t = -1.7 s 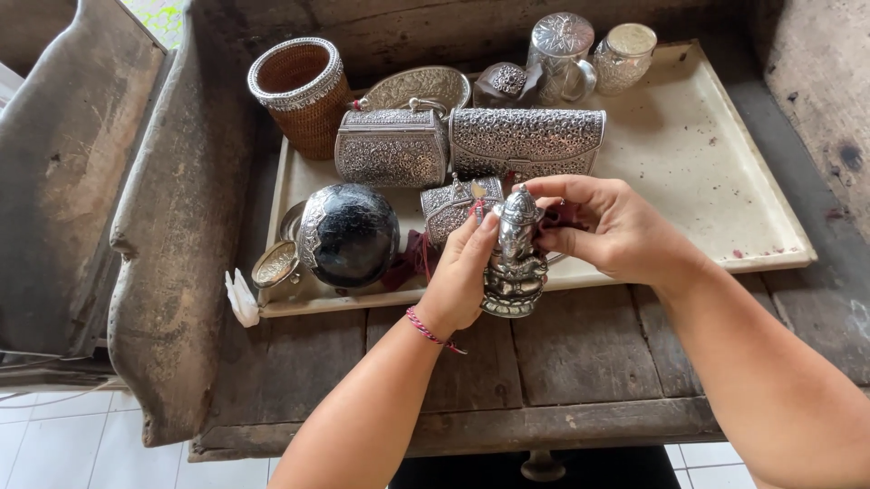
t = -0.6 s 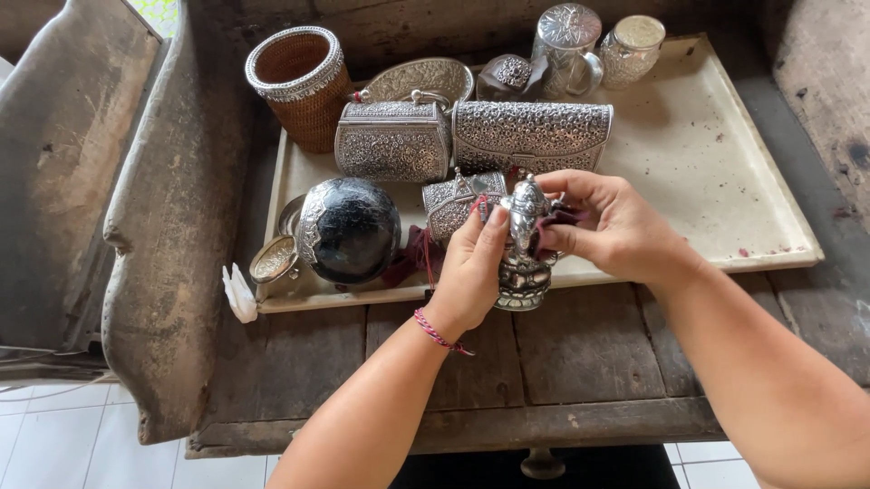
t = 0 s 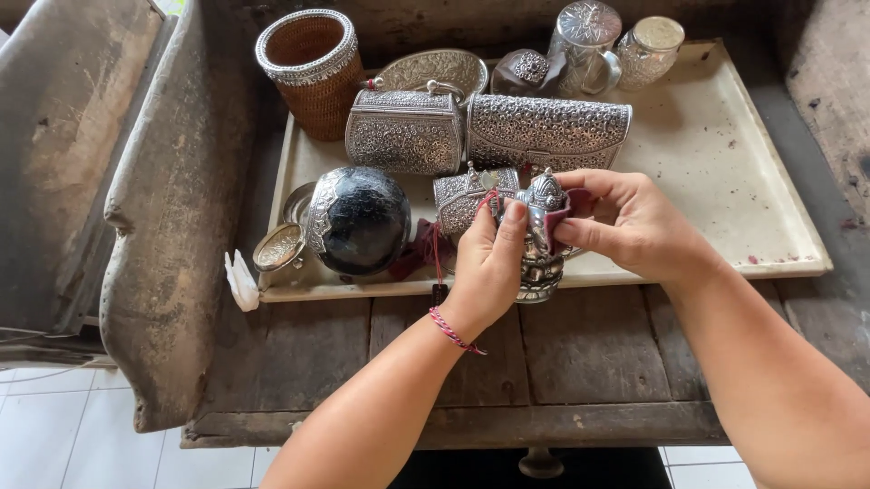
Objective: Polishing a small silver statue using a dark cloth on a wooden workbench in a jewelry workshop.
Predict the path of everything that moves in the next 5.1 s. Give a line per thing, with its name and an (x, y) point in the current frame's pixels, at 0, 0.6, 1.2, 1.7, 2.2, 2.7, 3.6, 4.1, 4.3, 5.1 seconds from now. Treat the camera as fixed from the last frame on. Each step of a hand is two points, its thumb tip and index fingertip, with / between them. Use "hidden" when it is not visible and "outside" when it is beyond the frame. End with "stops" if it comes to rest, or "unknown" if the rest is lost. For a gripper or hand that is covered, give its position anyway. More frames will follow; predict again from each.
small silver statue: (538, 238) (536, 234) (529, 226) (532, 228) (532, 232) (530, 239) (531, 246) (521, 249) (523, 247) (535, 250)
dark maroon polishing cloth: (565, 217) (571, 213) (542, 225) (540, 216) (548, 223) (564, 217) (558, 238) (568, 222) (566, 208) (577, 190)
left hand: (515, 211)/(524, 221) (502, 201)/(514, 197) (492, 198)/(512, 188) (485, 195)/(525, 207) (493, 196)/(517, 181) (499, 207)/(526, 193) (503, 203)/(534, 211) (493, 198)/(554, 192) (492, 200)/(538, 187) (502, 215)/(530, 211)
right hand: (555, 231)/(540, 187) (543, 232)/(530, 192) (543, 238)/(531, 174) (513, 237)/(514, 176) (541, 223)/(530, 187) (540, 217)/(528, 191) (513, 264)/(524, 212) (543, 230)/(534, 162) (551, 207)/(562, 148) (587, 163)/(558, 211)

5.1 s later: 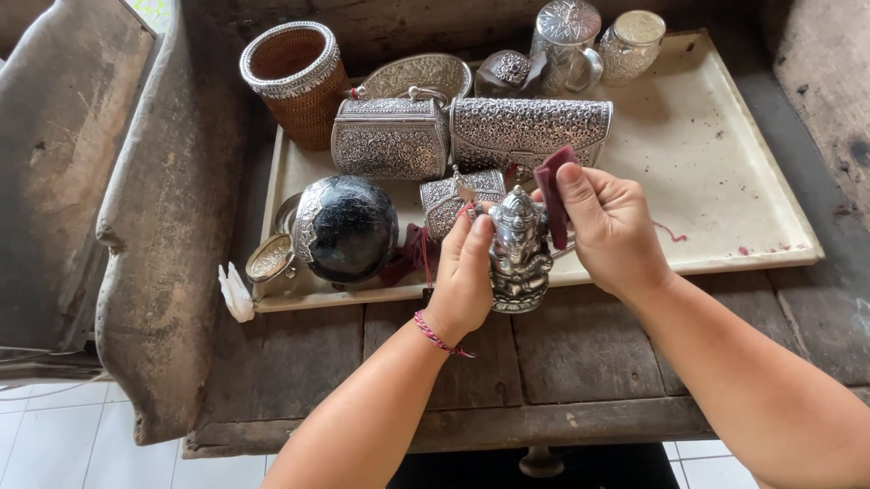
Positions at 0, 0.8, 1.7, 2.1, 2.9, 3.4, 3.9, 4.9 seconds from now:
small silver statue: (518, 253) (505, 253) (493, 244) (507, 260) (498, 248) (491, 222) (496, 227) (503, 220)
dark maroon polishing cloth: (555, 192) (535, 226) (520, 235) (526, 269) (531, 242) (510, 236) (528, 234) (530, 228)
left hand: (484, 220)/(512, 213) (469, 198)/(525, 197) (463, 204)/(502, 200) (482, 212)/(517, 233) (470, 209)/(512, 200) (455, 196)/(478, 196) (467, 207)/(481, 190) (512, 241)/(484, 192)
right hand: (563, 164)/(538, 213) (532, 201)/(532, 204) (525, 243)/(515, 227) (525, 263)/(526, 179) (527, 238)/(511, 208) (512, 247)/(515, 188) (518, 243)/(522, 169) (533, 247)/(533, 170)

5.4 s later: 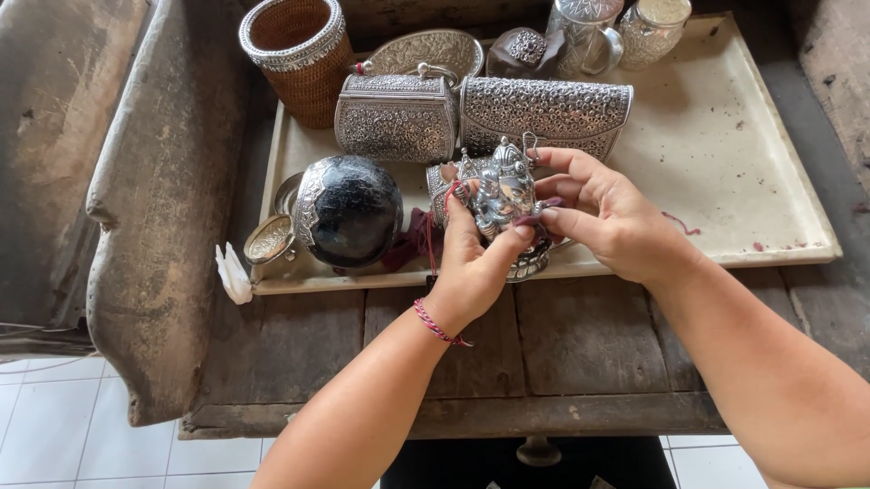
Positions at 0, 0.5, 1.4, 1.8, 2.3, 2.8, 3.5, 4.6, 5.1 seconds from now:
dark maroon polishing cloth: (537, 216) (547, 232) (534, 222) (546, 222) (537, 218) (530, 222) (532, 248) (523, 226) (525, 236)
left hand: (518, 227)/(487, 182) (496, 216)/(487, 179) (493, 205)/(494, 177) (497, 208)/(498, 178) (511, 210)/(502, 176) (507, 207)/(502, 176) (457, 208)/(461, 183) (453, 183)/(485, 156) (467, 209)/(464, 180)
right hand: (543, 215)/(530, 154) (529, 252)/(532, 145) (520, 232)/(527, 164) (533, 237)/(531, 163) (544, 230)/(526, 168) (534, 229)/(527, 165) (542, 255)/(529, 161) (532, 226)/(528, 183) (525, 241)/(544, 226)

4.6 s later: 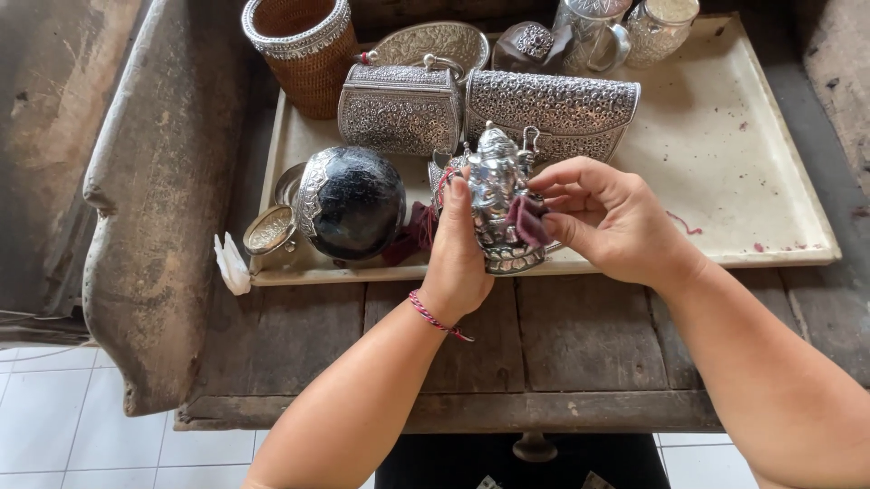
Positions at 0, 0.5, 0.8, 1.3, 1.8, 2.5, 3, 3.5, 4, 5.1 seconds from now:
small silver statue: (502, 201) (509, 204) (513, 211) (515, 210) (515, 211) (519, 216) (527, 209) (495, 212) (513, 224) (536, 215)
dark maroon polishing cloth: (527, 221) (529, 231) (532, 243) (534, 236) (529, 235) (534, 251) (526, 254) (532, 230) (536, 227) (520, 226)
left hand: (458, 176)/(490, 149) (471, 203)/(468, 174) (469, 193)/(488, 167) (481, 187)/(492, 160) (479, 186)/(490, 167) (481, 184)/(515, 170) (489, 173)/(516, 156) (449, 165)/(511, 164) (462, 176)/(511, 172) (498, 181)/(537, 185)
right hand: (537, 221)/(533, 178) (529, 236)/(549, 221) (525, 247)/(550, 191) (524, 241)/(558, 159) (530, 231)/(557, 155) (525, 279)/(532, 169) (521, 276)/(530, 180) (533, 227)/(532, 189) (523, 223)/(529, 184) (521, 221)/(562, 162)

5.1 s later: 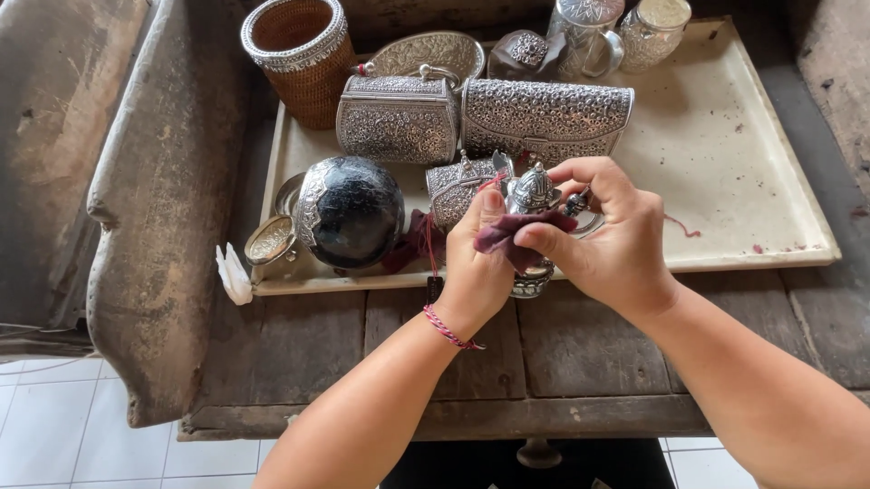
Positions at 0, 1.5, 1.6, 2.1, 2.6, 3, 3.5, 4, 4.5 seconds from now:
small silver statue: (531, 224) (489, 224) (497, 225) (483, 219) (487, 226) (496, 234) (498, 238) (507, 244) (507, 248)
dark maroon polishing cloth: (517, 235) (519, 222) (528, 232) (525, 215) (517, 259) (524, 232) (517, 236) (520, 217) (522, 221)
left hand: (494, 191)/(532, 194) (445, 214)/(491, 164) (465, 205)/(476, 167) (459, 175)/(500, 190) (448, 177)/(495, 198) (455, 179)/(513, 183) (458, 183)/(510, 188) (475, 184)/(521, 201) (476, 186)/(526, 199)
right hand: (517, 230)/(556, 171) (523, 224)/(530, 210) (515, 242)/(519, 212) (513, 232)/(524, 221) (506, 263)/(533, 188) (518, 225)/(534, 183) (498, 250)/(524, 186) (514, 204)/(524, 215) (510, 203)/(520, 212)

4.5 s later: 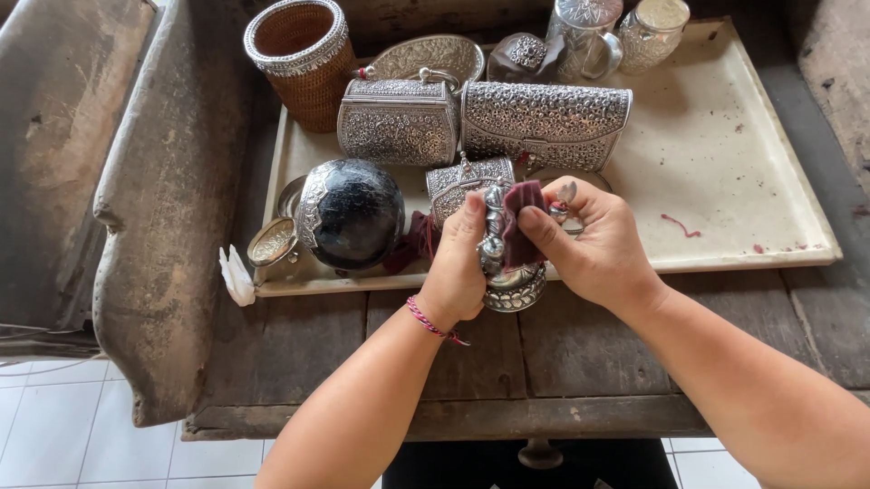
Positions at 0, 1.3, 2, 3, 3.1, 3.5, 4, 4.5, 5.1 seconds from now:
small silver statue: (507, 249) (529, 269) (528, 269) (533, 263) (530, 260) (522, 271) (527, 268) (531, 266) (510, 246)
dark maroon polishing cloth: (522, 221) (557, 233) (557, 248) (587, 154) (589, 141) (542, 226) (541, 203) (543, 184) (547, 189)
left hand: (476, 187)/(526, 199) (521, 224)/(535, 248) (522, 223)/(541, 246) (521, 217)/(545, 239) (517, 211)/(538, 239) (516, 221)/(551, 237) (522, 207)/(554, 227) (509, 209)/(539, 224) (463, 187)/(536, 185)
right hand: (510, 203)/(520, 213) (566, 236)/(544, 218) (552, 249)/(548, 234) (607, 155)/(595, 160) (591, 176)/(587, 185) (556, 245)/(556, 223) (542, 206)/(540, 220) (539, 180)/(536, 206) (548, 183)/(547, 201)

